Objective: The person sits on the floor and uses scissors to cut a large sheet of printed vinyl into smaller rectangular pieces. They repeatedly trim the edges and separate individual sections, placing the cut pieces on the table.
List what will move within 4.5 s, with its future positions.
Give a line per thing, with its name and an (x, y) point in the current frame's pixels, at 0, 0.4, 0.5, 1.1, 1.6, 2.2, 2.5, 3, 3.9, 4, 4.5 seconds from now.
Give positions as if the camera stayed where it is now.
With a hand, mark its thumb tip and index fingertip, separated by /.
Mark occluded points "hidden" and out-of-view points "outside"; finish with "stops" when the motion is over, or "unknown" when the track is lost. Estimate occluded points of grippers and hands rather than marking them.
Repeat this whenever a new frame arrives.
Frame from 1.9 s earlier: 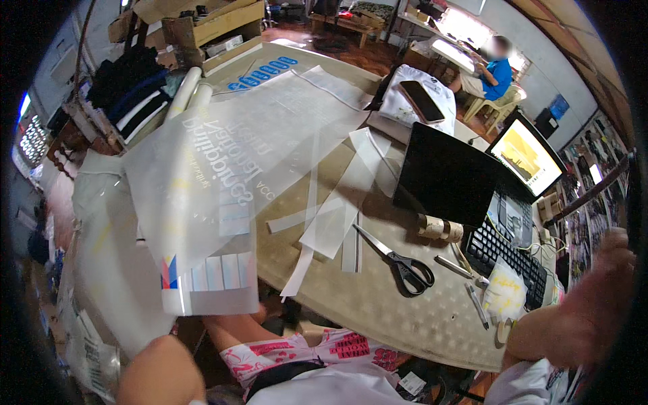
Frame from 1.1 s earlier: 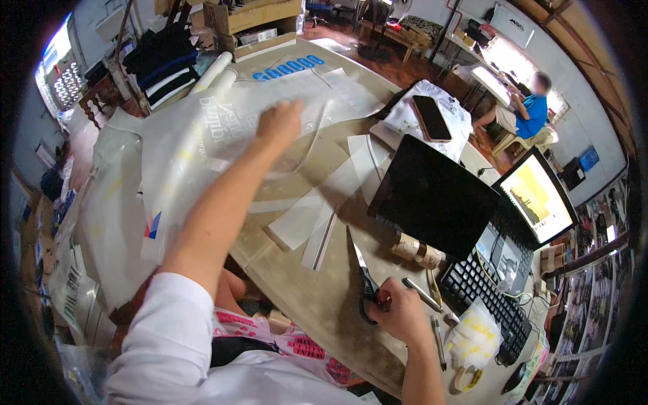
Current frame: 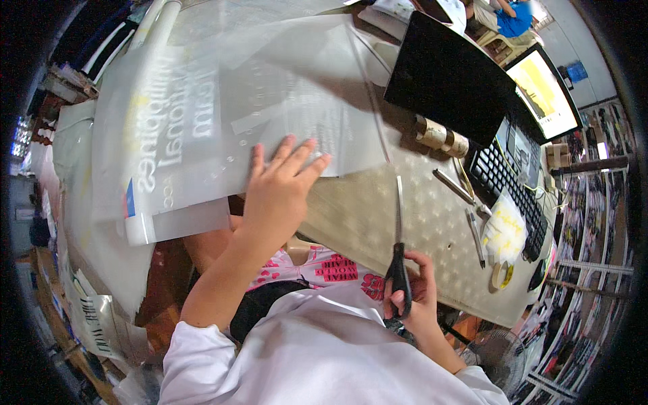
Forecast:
black-handled scissors: (399, 253) (357, 249) (353, 246) (339, 236) (336, 221) (321, 189) (316, 180) (313, 157) (312, 119) (311, 115) (314, 78)
translucent sheet with team lettering: (238, 113) (212, 127) (211, 125) (217, 130) (213, 130) (211, 131) (210, 133) (211, 131) (211, 127) stops
film strip with dark edge line: hidden hidden hidden (347, 124) (338, 120) (334, 118) (333, 114) (334, 108) (349, 107) (350, 103) (335, 59)
left hand: (297, 178)/(323, 157) (308, 180)/(323, 159) (314, 180)/(327, 165) (316, 198)/(324, 189) (320, 202)/(326, 192) (319, 207)/(326, 191) (320, 206)/(326, 191) (317, 210)/(321, 199) stops
right hand: (392, 296)/(402, 251) (375, 285)/(364, 245) (370, 284)/(361, 244) (337, 271)/(343, 237) (337, 253)/(346, 226) (336, 219)/(346, 198) (335, 209)/(341, 191) (335, 177)/(340, 166) (332, 138)/(337, 131) (331, 134)/(337, 128) (324, 85)/(330, 90)

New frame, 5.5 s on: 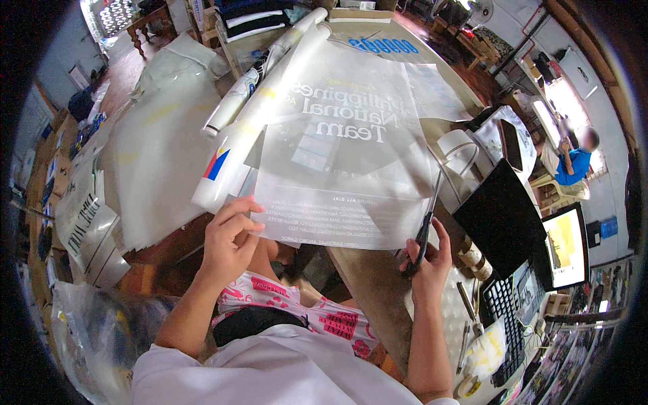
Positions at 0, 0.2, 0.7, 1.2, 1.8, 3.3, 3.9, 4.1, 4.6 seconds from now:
black-handled scissors: (426, 223) (426, 229) (417, 233) (422, 228) (407, 250) (390, 263) (406, 222) (412, 207) (431, 191)
translucent sheet with team lettering: (342, 147) (349, 151) (338, 144) (245, 120) (301, 131) (320, 165) (308, 165) (306, 166) (274, 193)
wide blank film strip: hidden hidden hidden hidden hidden (416, 229) (429, 228) (437, 218) (463, 196)
left hand: (256, 230)/(257, 228) (247, 223)/(249, 220) (214, 195)/(217, 188) (136, 24)/(139, 8) (346, 179)/(356, 173) (364, 261)/(382, 247) (363, 264)/(383, 253) (363, 266)/(382, 255) (302, 301)/(320, 286)
right hand: (410, 243)/(432, 222) (411, 246)/(433, 226) (406, 249)/(423, 229) (409, 245)/(426, 225) (398, 275)/(407, 251) (381, 271)/(380, 262) (402, 224)/(400, 221) (409, 208)/(403, 213) (430, 177)/(425, 172)

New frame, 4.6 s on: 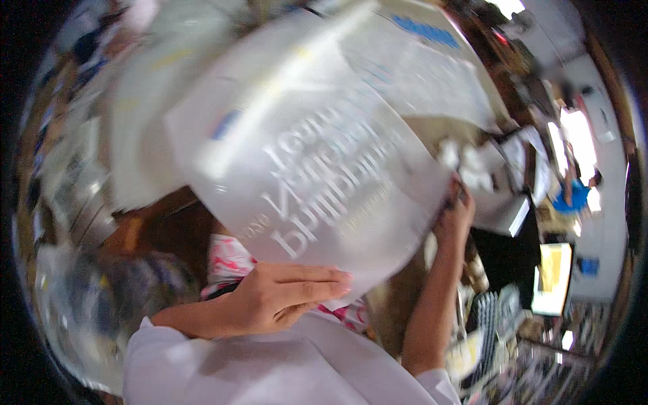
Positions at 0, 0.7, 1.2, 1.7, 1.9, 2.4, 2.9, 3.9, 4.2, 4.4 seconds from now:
black-handled scissors: (450, 194) (451, 178) (456, 189) (447, 183) (437, 183) (428, 169) (531, 234) (564, 257) (559, 246) (549, 231)
translucent sheet with team lettering: (309, 177) (157, 125) (174, 104) (169, 88) stops
roll of printed film: (258, 96) (258, 96) (258, 96) (258, 96) (258, 96) (314, 51) (321, 68) stops
wide blank film strip: (498, 208) (498, 208) (498, 208) (498, 208) (483, 223) (457, 210) (457, 210) (463, 173) (478, 165) (478, 165)
long blank film strip: (395, 198) (395, 198) (395, 198) (415, 183) (425, 160) (424, 151) (439, 185) (398, 142) (416, 145) (416, 145)
thin film strip: hidden (333, 75) (333, 75) (333, 75) (358, 109) (325, 126) (463, 140) (359, 162) (467, 174) (411, 177)
right hand: (452, 180)/(447, 174) (447, 182)/(445, 176) (450, 193)/(456, 183) (434, 190)/(449, 178) (422, 192)/(444, 175) (407, 200)/(439, 168) (519, 236)/(535, 214) (566, 257)/(568, 242) (558, 247)/(561, 229) (544, 231)/(547, 215)

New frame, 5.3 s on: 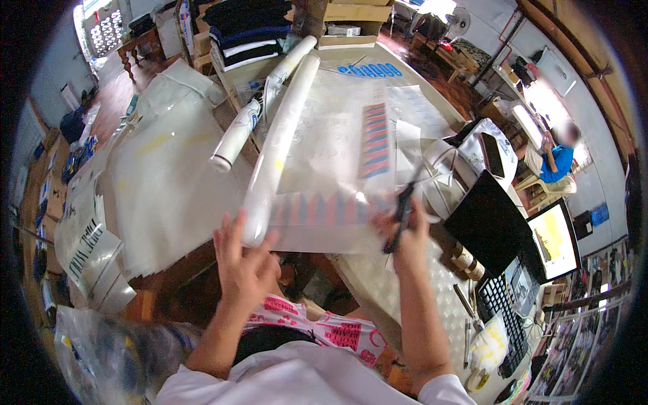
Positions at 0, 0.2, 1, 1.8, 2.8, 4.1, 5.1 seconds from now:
black-handled scissors: (405, 202) (514, 201) (367, 319) (359, 285) (367, 255) (390, 203) (381, 205)
roll of printed film: (277, 147) (281, 144) (270, 137) (281, 136) (278, 131) (277, 125) (278, 124)
film piece with flags and small logos: (339, 157) (413, 132) (428, 188) (416, 201) (421, 199) (431, 184) (423, 192)
left hand: (270, 257)/(267, 231) (240, 248)/(230, 229) (338, 242)/(338, 237) (347, 242)/(344, 233) (343, 233)/(343, 228) (327, 232)/(334, 224) (312, 237)/(319, 224)
right hand: (386, 216)/(398, 196) (494, 196)/(499, 180) (392, 342)/(357, 318) (353, 303)/(344, 289) (361, 262)/(348, 260) (393, 203)/(377, 207) (382, 203)/(365, 208)

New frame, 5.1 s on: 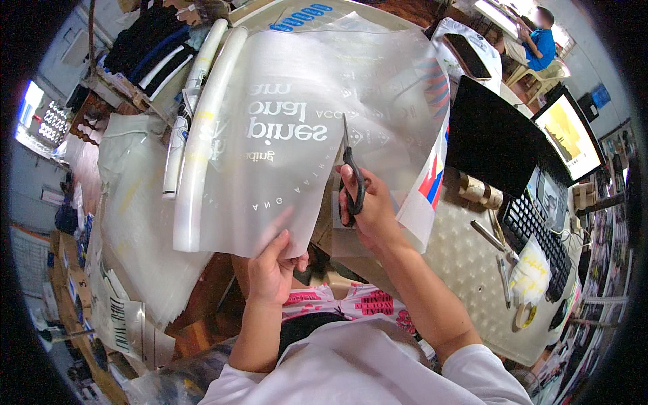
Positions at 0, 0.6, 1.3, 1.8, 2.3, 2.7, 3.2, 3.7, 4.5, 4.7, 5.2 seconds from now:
black-handled scissors: (348, 164) (345, 135) (357, 151) (342, 124) (340, 117) (339, 85) (340, 64) (342, 67) (344, 24) (342, 33) (416, 180)
roll of printed film: (201, 132) (199, 129) (193, 139) (188, 143) (191, 142) (195, 141) (197, 148) (196, 149) (207, 150) (201, 150) (199, 152)
film piece with flags and small logos: (400, 127) (395, 117) (397, 107) (388, 96) (391, 94) (394, 79) (393, 63) (396, 58) (397, 43) (387, 46) (387, 46)
left hand: (283, 232)/(290, 212) (275, 233)/(282, 211) (269, 234)/(283, 227) (277, 239)/(294, 228) (280, 244)/(298, 232) (282, 249)/(295, 232) (295, 256)/(301, 238) (297, 251)/(306, 230) (296, 264)/(308, 242) (283, 272)/(297, 235) (353, 138)/(307, 81)
right hand: (345, 164)/(334, 173) (338, 133)/(336, 150) (372, 143)/(346, 166) (342, 118)/(343, 140) (332, 114)/(338, 135) (329, 80)/(336, 100) (336, 63)/(343, 78) (339, 65)/(347, 82) (332, 18)/(336, 31) (338, 29)/(345, 42) (415, 199)/(406, 186)

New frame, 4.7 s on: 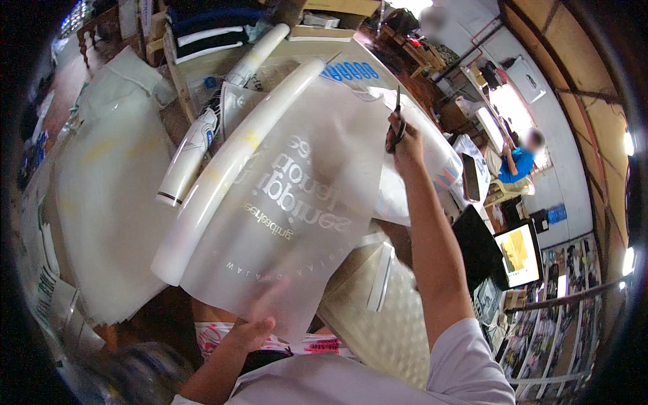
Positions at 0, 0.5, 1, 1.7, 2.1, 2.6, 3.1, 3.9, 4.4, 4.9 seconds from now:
black-handled scissors: (396, 119) (409, 273) (388, 304) (443, 306) (433, 301) (433, 301) (426, 308) (303, 358) (281, 336) (280, 334)
roll of printed film: (228, 167) (212, 193) stops
film piece with flags and small logos: (425, 152) (425, 152) (416, 179) (414, 219) (403, 254) (411, 245) (345, 191) (283, 238) (271, 244) (270, 245)
left hand: (277, 324)/(284, 287) (398, 239)/(380, 170) (435, 122)/(435, 109) (407, 309)/(394, 261) (355, 280)/(343, 236) (381, 220)/(393, 198) (285, 243)/(261, 199) (255, 293)/(242, 266) (262, 303)/(248, 278) (266, 305)/(251, 278)
right hand: (395, 115)/(392, 128) (407, 289)/(397, 274) (378, 325)/(384, 303) (436, 316)/(435, 299) (427, 309)/(426, 295) (428, 312)/(424, 298) (418, 322)/(414, 304) (313, 386)/(290, 363) (280, 361)/(270, 339) (278, 359)/(270, 336)

